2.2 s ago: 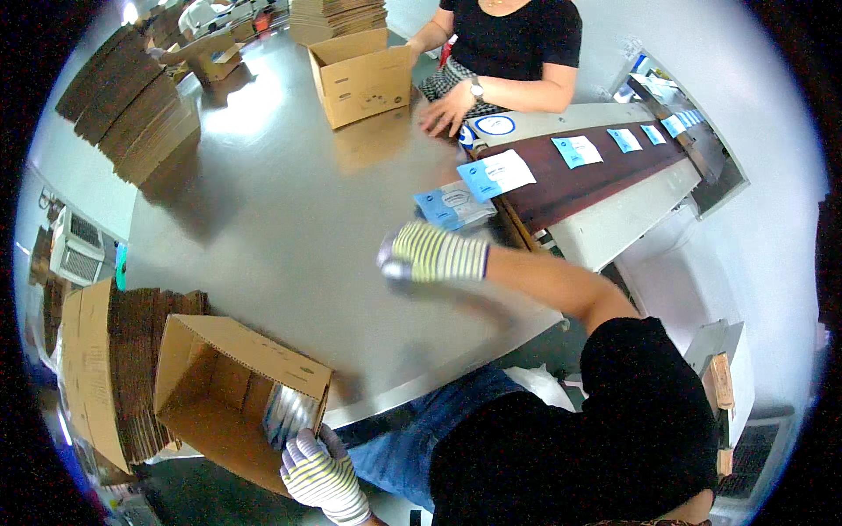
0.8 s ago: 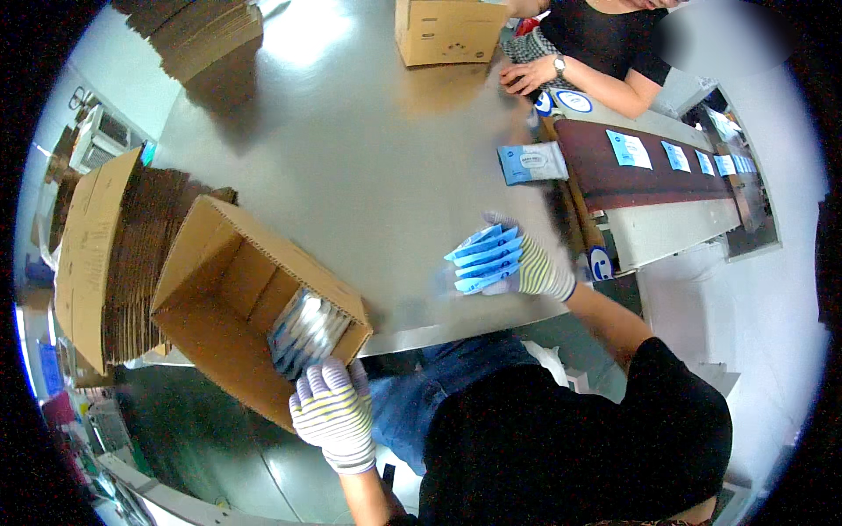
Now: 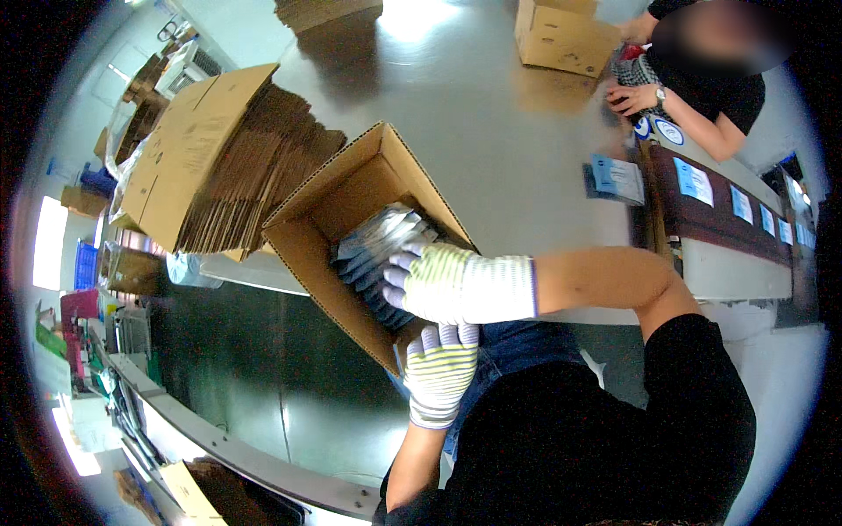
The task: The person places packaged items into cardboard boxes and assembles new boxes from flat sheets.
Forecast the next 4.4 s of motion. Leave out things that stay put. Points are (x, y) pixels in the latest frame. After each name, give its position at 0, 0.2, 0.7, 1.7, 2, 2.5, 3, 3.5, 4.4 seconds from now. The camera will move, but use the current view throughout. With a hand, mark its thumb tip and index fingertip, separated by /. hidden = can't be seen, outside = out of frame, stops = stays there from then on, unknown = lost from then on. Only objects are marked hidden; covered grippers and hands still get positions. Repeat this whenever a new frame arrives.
open cardboard box: (368, 243) (358, 247) (378, 246) (375, 241) (369, 243) (315, 247) (347, 261) (391, 0) outside
folding cardboard box: (195, 151) (195, 151) (195, 151) (195, 151) (195, 151) (195, 151) (195, 151) (195, 151) (466, 205)
bunch of blue and white packets: (616, 179) (616, 179) (616, 179) (616, 179) (597, 209) (390, 296) (381, 218) hidden hidden
left hand: (458, 332)/(454, 332) (446, 330)/(437, 334) (429, 315)/(415, 320) (426, 317)/(412, 321) (432, 323)/(416, 319) (439, 344)/(433, 339) (452, 347)/(443, 340) (199, 221)/(162, 179) (289, 330)/(289, 308)
right hand: (408, 304)/(388, 288) (459, 307)/(434, 283) (593, 206)/(591, 181) (624, 168)/(621, 148) (609, 219)/(611, 205) (432, 309)/(378, 221) (484, 390)/(470, 323) (404, 116)/(402, 75) (591, 72)/(564, 70)

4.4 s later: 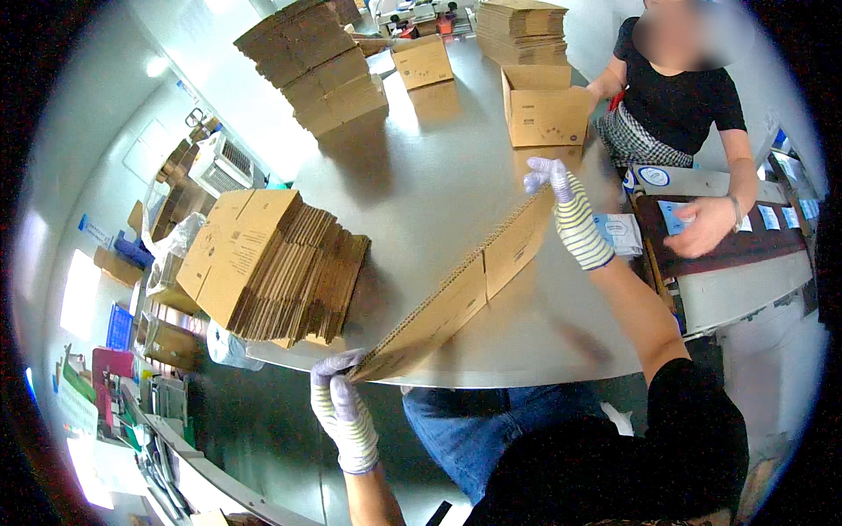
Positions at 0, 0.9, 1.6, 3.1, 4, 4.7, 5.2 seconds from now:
folding cardboard box: (460, 292) (433, 302) (410, 283) (427, 308) (427, 308) (429, 309) (432, 314)
left hand: (347, 375)/(346, 364) (422, 341)/(415, 345) (395, 359)/(372, 346) (454, 372)/(442, 381) (444, 374)/(439, 375) (438, 376)/(434, 374) (432, 377)/(430, 377)
right hand: (550, 165)/(534, 164) (446, 263)/(444, 219) (484, 279)/(487, 224) (457, 267)/(455, 274) (455, 263)/(451, 275) (452, 265)/(451, 273) (449, 266)/(447, 276)

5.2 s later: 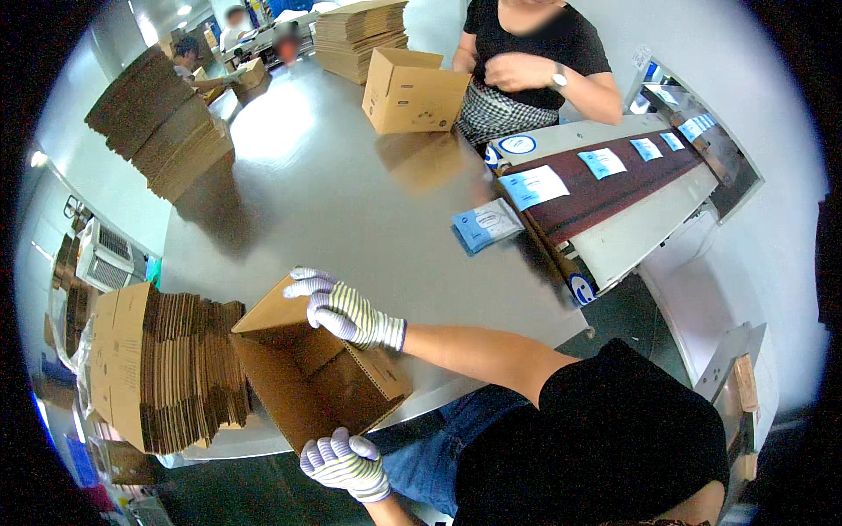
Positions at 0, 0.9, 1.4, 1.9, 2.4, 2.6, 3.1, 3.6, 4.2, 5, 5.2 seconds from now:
folding cardboard box: (320, 368) (317, 367) (314, 363) (314, 366) (313, 365) (315, 364) (313, 369) (314, 369) (311, 362) (301, 375) (306, 369)
bunch of blue and white packets: hidden hidden hidden hidden (486, 225) (486, 225) (486, 225) (486, 225) (486, 225) (469, 267) (463, 304)
left hand: (345, 435)/(343, 434) (349, 435)/(343, 433) (348, 434)/(345, 432) (356, 428)/(348, 431) (354, 430)/(351, 432) (353, 429)/(350, 431) (337, 433)/(334, 432) (336, 434)/(333, 432) (372, 423)/(341, 441) (367, 426)/(341, 443) (376, 419)/(347, 434)
right hand: (317, 313)/(319, 325) (317, 314)/(317, 323) (321, 314)/(321, 324) (320, 310)/(323, 321) (322, 308)/(323, 322) (321, 306)/(323, 319) (307, 315)/(311, 322) (307, 315)/(312, 322) (326, 297)/(312, 273) (480, 275)/(478, 249) (479, 318)/(482, 283)

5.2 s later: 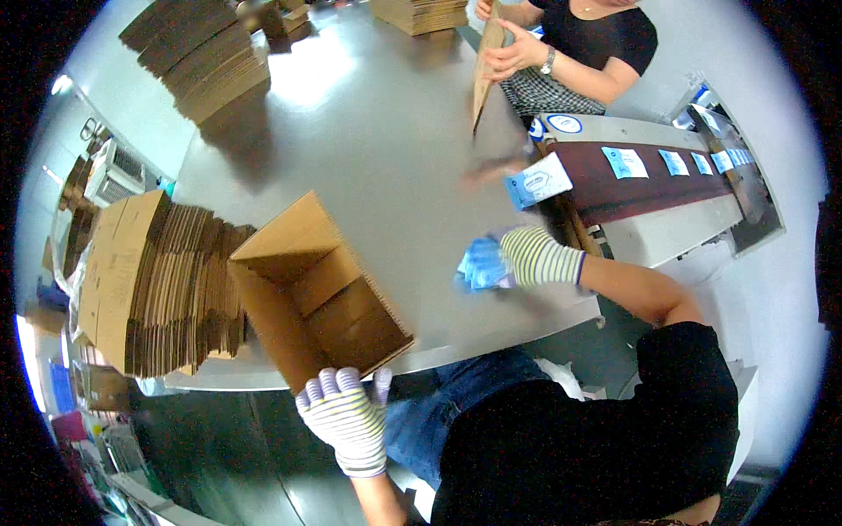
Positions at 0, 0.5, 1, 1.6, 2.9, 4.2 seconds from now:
folding cardboard box: (320, 300) (335, 313) (328, 321) stops
bunch of blue and white packets: (487, 264) (336, 357) (371, 349) stops
bunch of blue and white packets: (538, 181) (538, 181) (538, 181) (538, 181) (503, 226) (336, 322)
left hand: (385, 366)/(351, 377) (413, 396)/(404, 390) (408, 392)/(396, 392) (408, 386)/(384, 382) (413, 384)/(386, 381) (407, 392)/(392, 388)
right hand: (500, 282)/(508, 249) (356, 338)/(325, 318) (391, 275)/(379, 240) (473, 224)/(471, 209) (527, 245)/(520, 215) (437, 202)/(433, 162)

